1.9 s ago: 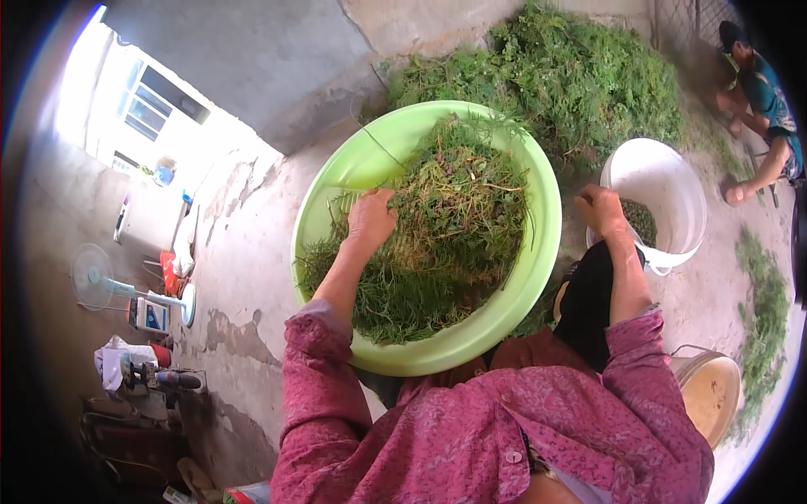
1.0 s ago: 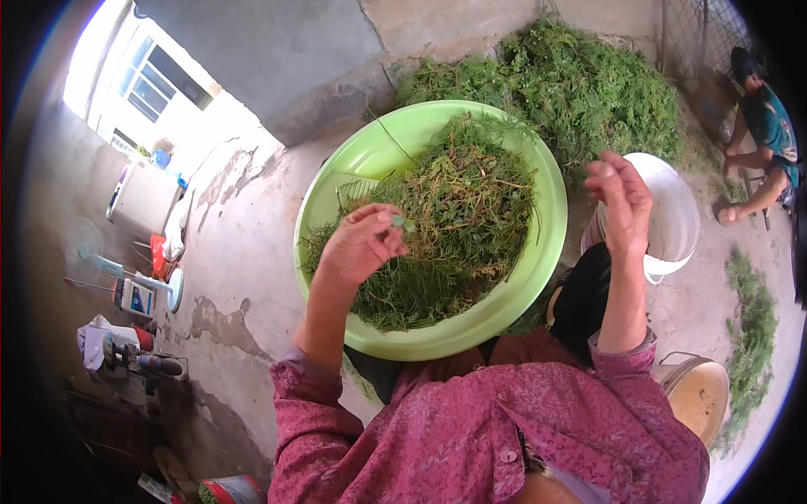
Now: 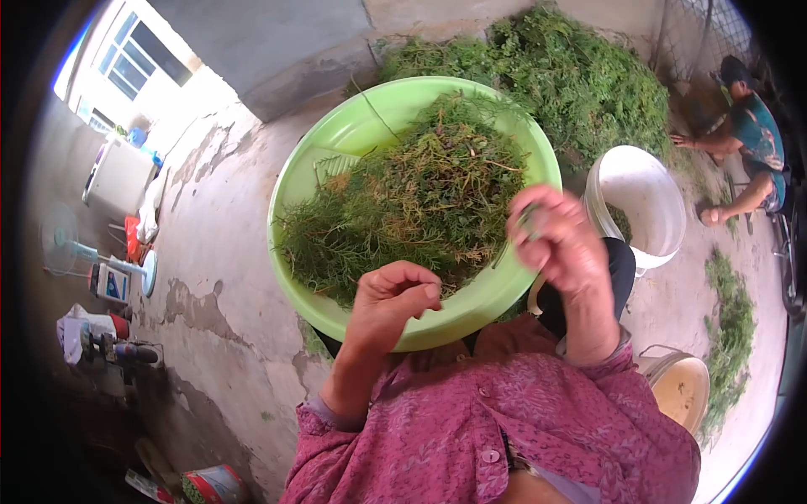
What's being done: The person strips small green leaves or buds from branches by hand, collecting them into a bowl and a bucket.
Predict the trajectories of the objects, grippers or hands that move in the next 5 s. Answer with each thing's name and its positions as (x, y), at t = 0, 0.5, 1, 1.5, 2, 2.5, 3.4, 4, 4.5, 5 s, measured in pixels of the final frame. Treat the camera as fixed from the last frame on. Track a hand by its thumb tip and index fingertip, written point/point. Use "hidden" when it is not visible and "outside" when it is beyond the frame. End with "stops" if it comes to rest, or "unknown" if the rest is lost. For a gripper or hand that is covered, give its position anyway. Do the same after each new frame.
left hand: (432, 289)/(434, 285) (390, 195)/(389, 191) (374, 201)/(374, 195) (386, 180)/(388, 175) (464, 175)/(465, 158) (388, 185)/(387, 178) (461, 276)/(472, 258) (414, 283)/(428, 275) (423, 292)/(432, 284) (442, 293)/(458, 280)
right hand: (540, 218)/(526, 204) (613, 186)/(623, 177) (593, 192)/(597, 185) (608, 190)/(599, 187) (562, 185)/(526, 195) (509, 237)/(514, 219) (541, 199)/(517, 211) (538, 209)/(519, 216) (532, 213)/(513, 217) (530, 217)/(515, 218)

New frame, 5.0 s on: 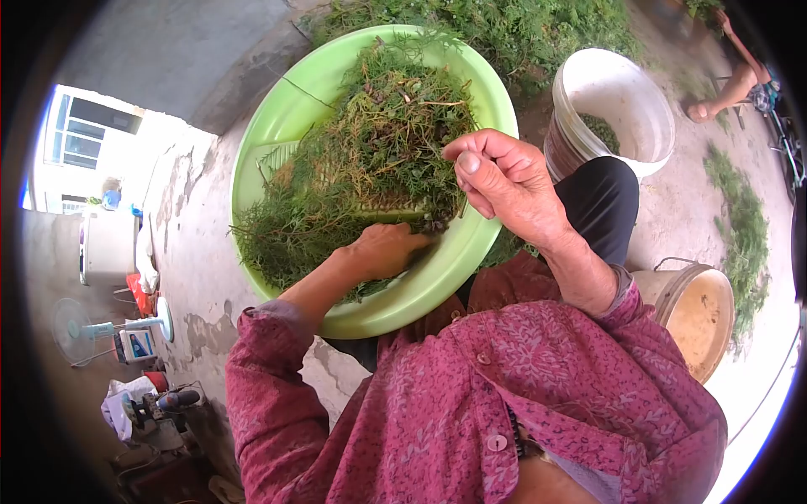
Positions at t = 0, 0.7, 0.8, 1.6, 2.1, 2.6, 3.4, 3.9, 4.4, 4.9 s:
left hand: (417, 257)/(431, 238) (410, 261)/(431, 245) (406, 264)/(426, 249) (411, 236)/(408, 229) (426, 179)/(432, 195) (443, 206)/(439, 208) (426, 222)/(424, 216) (424, 200)/(423, 195) (424, 209)/(420, 200) (439, 143)/(436, 128)
right hand: (465, 157)/(450, 163) (463, 162)/(448, 164) (462, 163)/(448, 165) (457, 167)/(447, 168) (432, 196)/(424, 171) (470, 148)/(462, 159) (466, 158)/(457, 168) (466, 158)/(457, 167) (466, 156)/(457, 165) (456, 123)/(440, 148)

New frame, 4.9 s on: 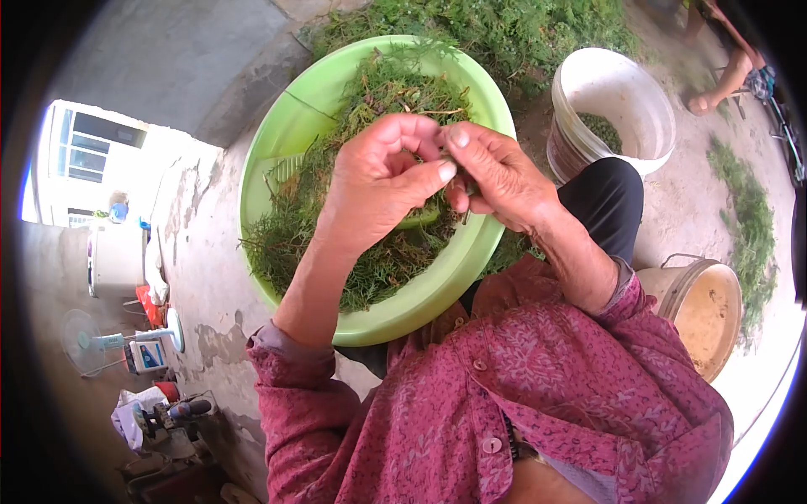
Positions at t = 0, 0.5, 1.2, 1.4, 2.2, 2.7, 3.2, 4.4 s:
handful of green cypress buds: (469, 186) (479, 149) (470, 173) (478, 168) (475, 186) (475, 188) (484, 180) hidden
left hand: (436, 154)/(434, 139) (427, 169)/(420, 160) (437, 159)/(436, 163) (402, 173)/(401, 177) (455, 178)/(454, 175) (452, 170)/(455, 172) (388, 251)/(390, 244) (401, 223)/(409, 213)
right hand: (452, 133)/(438, 158) (488, 104)/(450, 134) (460, 138)/(442, 157) (467, 142)/(446, 152) (458, 157)/(436, 137) (463, 163)/(436, 134) (464, 154)/(442, 145) (430, 196)/(418, 188)

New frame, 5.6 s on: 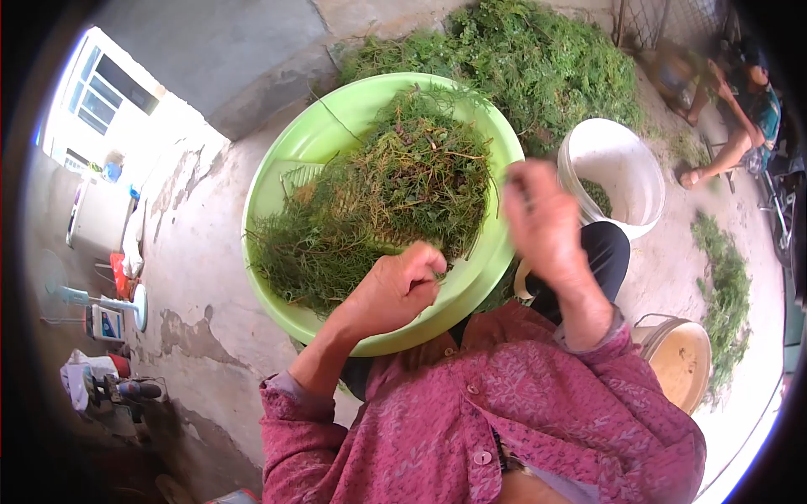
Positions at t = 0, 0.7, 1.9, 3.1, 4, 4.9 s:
leafy cypress sprig: hidden hidden (310, 263) (291, 235) (288, 241) hidden
left hand: (433, 287)/(434, 269) (294, 253)/(288, 233) (300, 268)/(291, 230) (262, 255)/(261, 261) (283, 253)/(275, 252) (291, 271)/(286, 242)
right hand: (512, 187)/(517, 172) (438, 202)/(437, 191) (322, 272)/(323, 268) (316, 211)/(319, 205) (295, 253)/(295, 244) (428, 220)/(424, 202)

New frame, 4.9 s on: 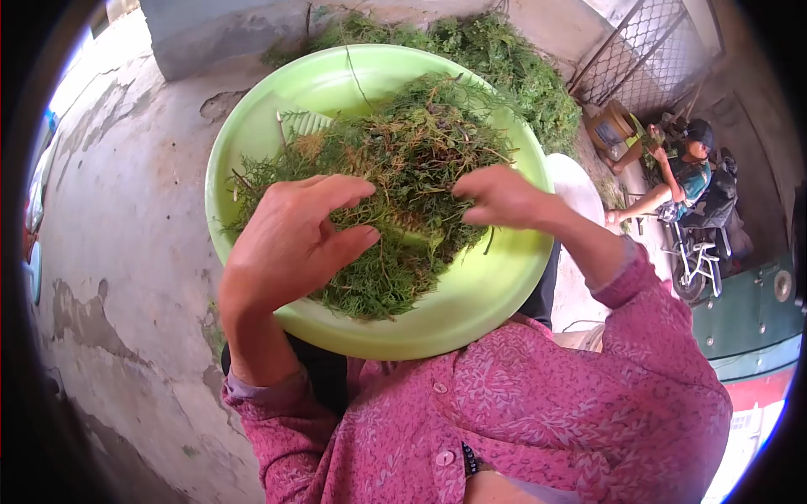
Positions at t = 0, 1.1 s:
right hand: (474, 209)/(469, 190) (427, 191)/(417, 188)

